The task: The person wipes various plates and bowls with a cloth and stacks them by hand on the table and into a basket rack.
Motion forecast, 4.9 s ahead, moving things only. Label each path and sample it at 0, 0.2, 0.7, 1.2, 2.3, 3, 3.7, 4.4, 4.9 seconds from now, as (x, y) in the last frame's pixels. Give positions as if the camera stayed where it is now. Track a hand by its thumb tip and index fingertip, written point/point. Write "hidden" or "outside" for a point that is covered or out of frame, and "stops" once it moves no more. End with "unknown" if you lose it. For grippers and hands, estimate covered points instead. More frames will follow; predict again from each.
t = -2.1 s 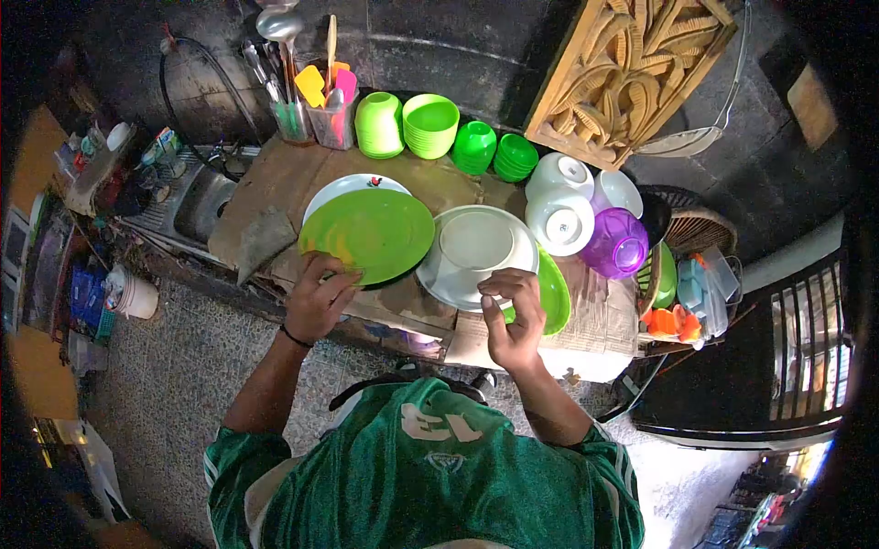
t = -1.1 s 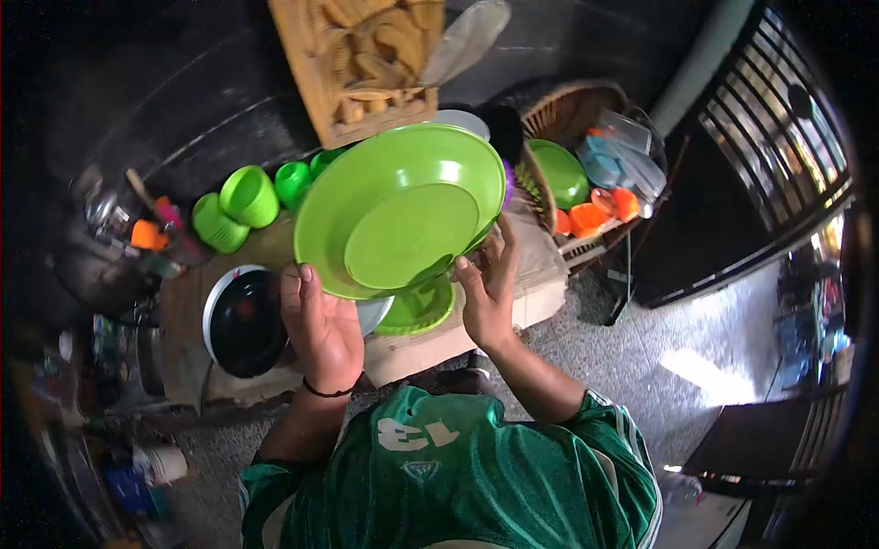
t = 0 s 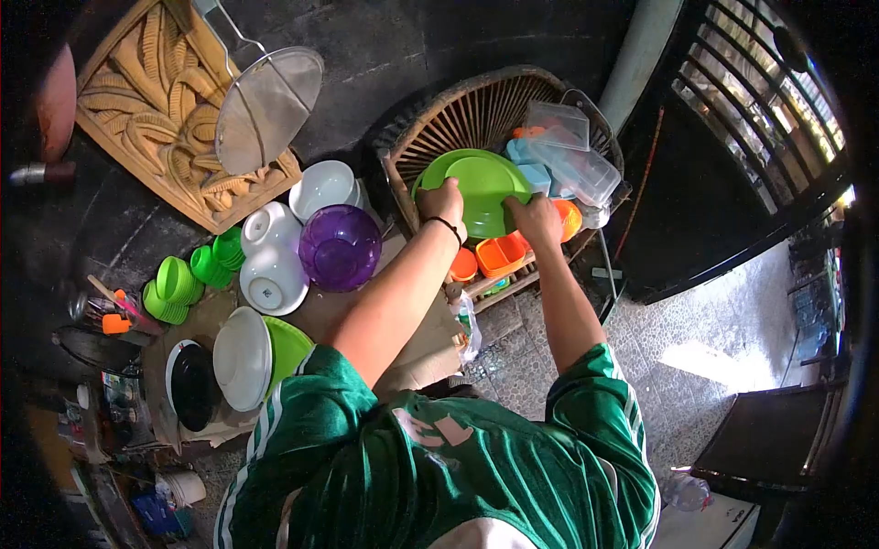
green plastic plate: (479, 194) (469, 189) (459, 191) (463, 189) (461, 198) stops
black plate: (192, 387) (192, 387) (192, 387) (192, 387) (192, 387) (177, 391) (261, 379) (620, 253) (630, 216)
left hand: (453, 180)/(445, 179) (446, 180)/(441, 182) (453, 191)/(420, 191) (441, 175)/(418, 166) (222, 377)/(237, 368) (178, 427)/(174, 415) (208, 423)/(211, 409) (450, 228)/(453, 218) (445, 192)/(441, 193)
right hand: (507, 199)/(533, 202) (494, 193)/(525, 192) (482, 204)/(505, 200) (479, 200)/(505, 193) (502, 174)/(514, 172) (299, 316)/(304, 316) (291, 394)/(314, 367) (633, 296)/(635, 293) (648, 249)/(649, 236)

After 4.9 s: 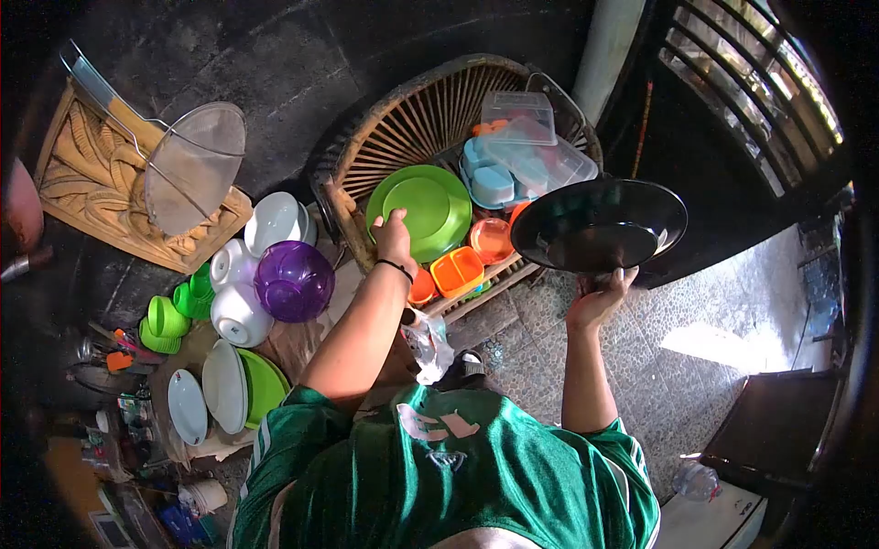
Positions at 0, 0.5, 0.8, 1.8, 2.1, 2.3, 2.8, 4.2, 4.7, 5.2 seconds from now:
green plastic plate: (420, 211) (421, 212) (420, 213) (420, 182) (412, 159) (398, 147) (379, 136) (381, 160) (387, 163) (400, 176)
black plate: (599, 225) (574, 210) (565, 213) (530, 224) (514, 228) (508, 231) (435, 222) (408, 246) (406, 247) (435, 248)
left hand: (396, 209)/(394, 209) (396, 216)/(380, 215) (397, 211)/(381, 211) (376, 187)/(374, 181) (360, 162)/(355, 157) (346, 151)/(342, 147) (317, 151)/(311, 145) (322, 170)/(318, 164) (326, 170)/(323, 167) (342, 188)/(338, 183)
right hand: (620, 267)/(625, 247) (597, 249)/(601, 231) (595, 249)/(597, 235) (576, 253)/(576, 243) (558, 247)/(560, 232) (553, 243)/(551, 233) (467, 179)/(498, 179) (423, 267)/(393, 201) (423, 264)/(390, 204) (453, 214)/(445, 191)

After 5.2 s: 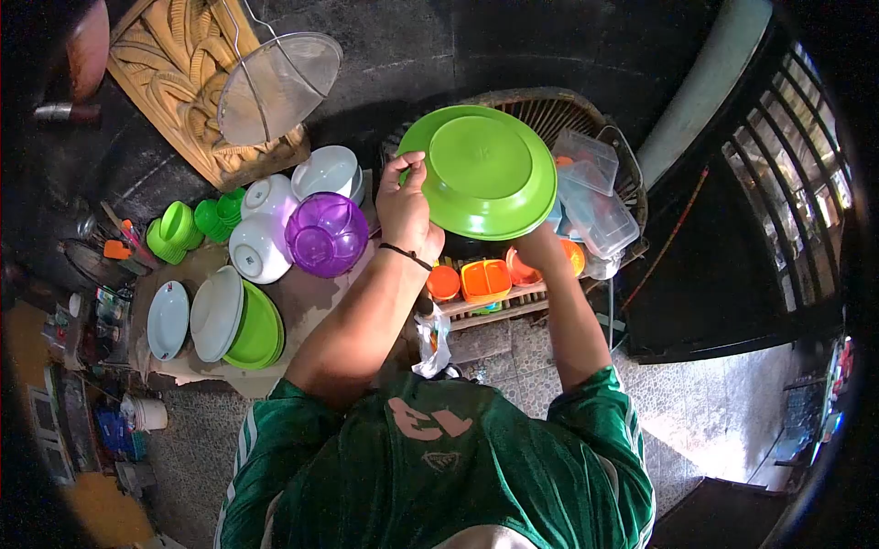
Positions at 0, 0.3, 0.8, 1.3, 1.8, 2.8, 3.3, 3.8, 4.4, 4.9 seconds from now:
green plastic plate: (478, 170) (481, 187) (472, 198) (467, 205) (468, 207) (451, 222) stops
white plate with flower print: (168, 320) (168, 320) (168, 320) (168, 320) (168, 320) (168, 320) (168, 320) (163, 320) (159, 314) (161, 301)
left hand: (419, 161)/(418, 155) (436, 179)/(435, 174) (431, 183)/(430, 181) (434, 191)/(418, 183) (446, 200)/(427, 192) (293, 292)/(304, 283) (149, 351)/(144, 339) (154, 354)/(152, 345) (160, 345)/(150, 344) (163, 343)/(163, 338)
right hand: (501, 225)/(501, 202) (546, 187)/(545, 190) (510, 188)/(524, 204) (488, 201)/(508, 206) (473, 212)/(503, 205) (440, 230)/(441, 226) (227, 311)/(232, 307) (188, 357)/(191, 357) (194, 362)/(194, 359) (213, 365)/(212, 361)

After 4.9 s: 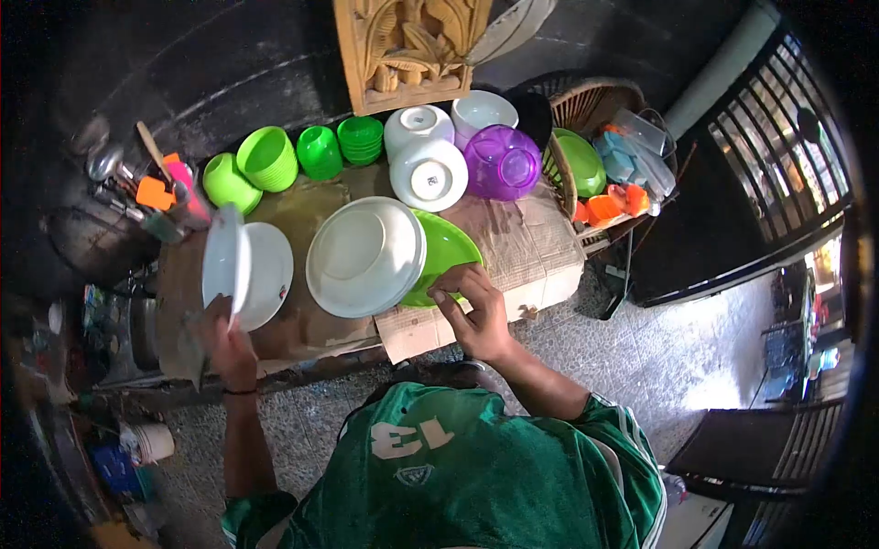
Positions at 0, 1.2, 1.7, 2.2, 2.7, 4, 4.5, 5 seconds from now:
white plate with flower print: (225, 265) (589, 152) (576, 159) stops
white plate with flower print: (264, 274) (264, 274) (264, 274) (264, 274) (264, 274) (341, 240) (525, 215) (636, 197)
left hand: (240, 322)/(235, 316) (575, 136)/(549, 128) (569, 153)/(548, 132) (572, 144)/(553, 120) (595, 184)/(602, 179) (266, 311)/(273, 296) (472, 271)/(478, 263) (605, 231)/(606, 227)
right hand: (439, 296)/(440, 290) (610, 152)/(622, 151) (585, 159)/(598, 152) (582, 160)/(597, 147) (621, 161)/(625, 151) (455, 279)/(460, 227) (525, 274)/(590, 206) (622, 244)/(670, 198)

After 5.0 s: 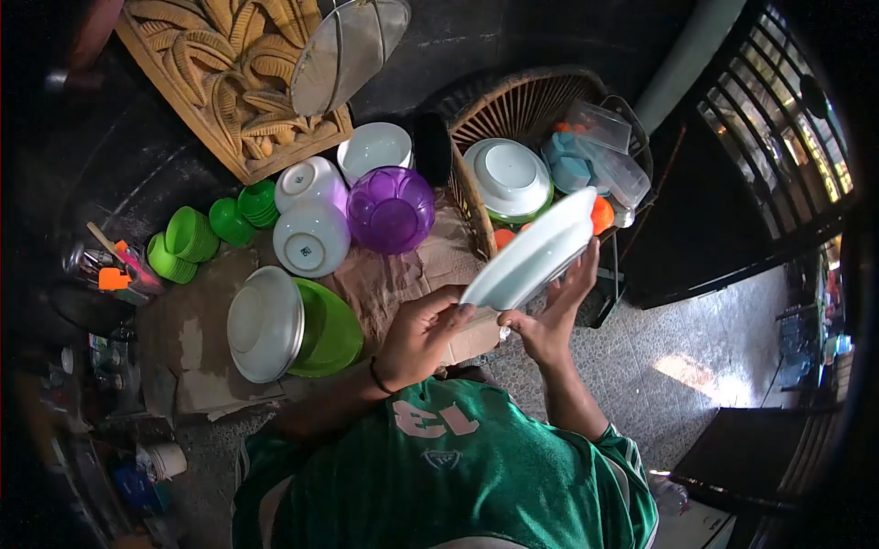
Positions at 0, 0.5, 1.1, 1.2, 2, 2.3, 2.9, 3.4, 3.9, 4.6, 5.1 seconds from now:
white plate with flower print: (530, 253) (547, 192) (511, 170) (510, 174) (509, 174) (498, 175) stops
large cream bowl: (264, 324) (264, 324) (264, 324) (264, 324) (264, 324) (264, 324) (264, 324) (265, 325) (240, 323) (427, 210) (575, 177)
left hand: (470, 311)/(479, 301) (513, 233)/(514, 225) (512, 160)/(474, 149) (509, 162)/(471, 150) (517, 159)/(484, 138) (504, 236)/(514, 217) (267, 376)/(241, 343) (217, 345)/(218, 335) (204, 345)/(196, 337) (319, 255)/(326, 227) (539, 174)/(538, 161)
right hand: (494, 327)/(595, 242) (594, 204)/(600, 186) (534, 166)/(546, 156) (533, 167)/(549, 154) (514, 180)/(527, 158) (544, 173)/(555, 156) (376, 315)/(362, 290) (276, 337)/(283, 292) (258, 342)/(267, 294) (459, 268)/(544, 208) (606, 218)/(635, 200)

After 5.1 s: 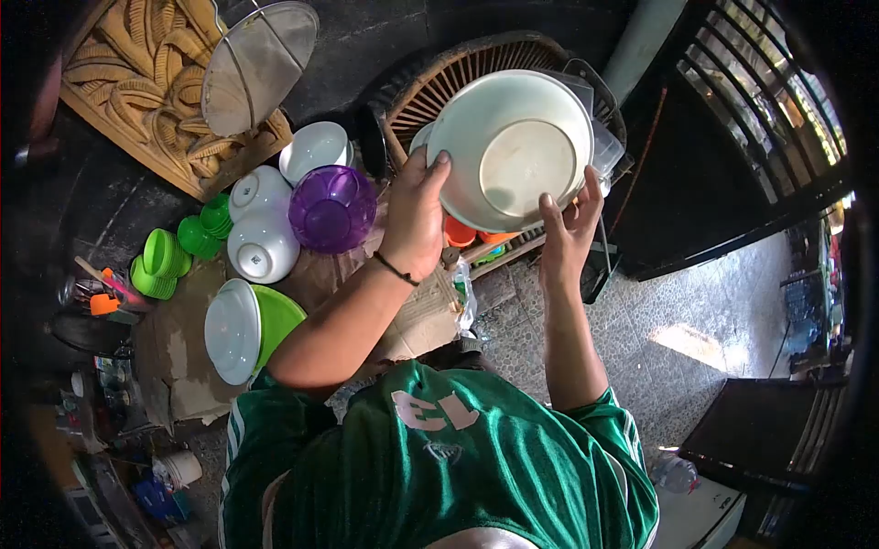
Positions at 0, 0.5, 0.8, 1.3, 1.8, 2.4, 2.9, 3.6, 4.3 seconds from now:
large cream bowl: (510, 151) (490, 134) (445, 130) (229, 267) (195, 377) stops
white deep plate: (232, 331) (232, 331) (232, 331) (232, 331) (232, 331) (234, 333) (239, 330) (237, 321) (224, 281)
left hand: (450, 155)/(455, 140) (455, 136)/(430, 119) (404, 152)/(366, 127) (180, 329)/(193, 306) (172, 406)/(177, 396) (207, 366)/(193, 354) (198, 335)/(190, 328) (203, 323)/(201, 315) (185, 347)/(144, 305)
right hand: (543, 194)/(588, 170) (524, 155)/(556, 131) (497, 159)/(524, 132) (279, 281)/(277, 226) (252, 330)/(262, 310) (245, 326)/(257, 304) (255, 316)/(262, 305) (223, 317)/(228, 285) (234, 290)/(280, 222)

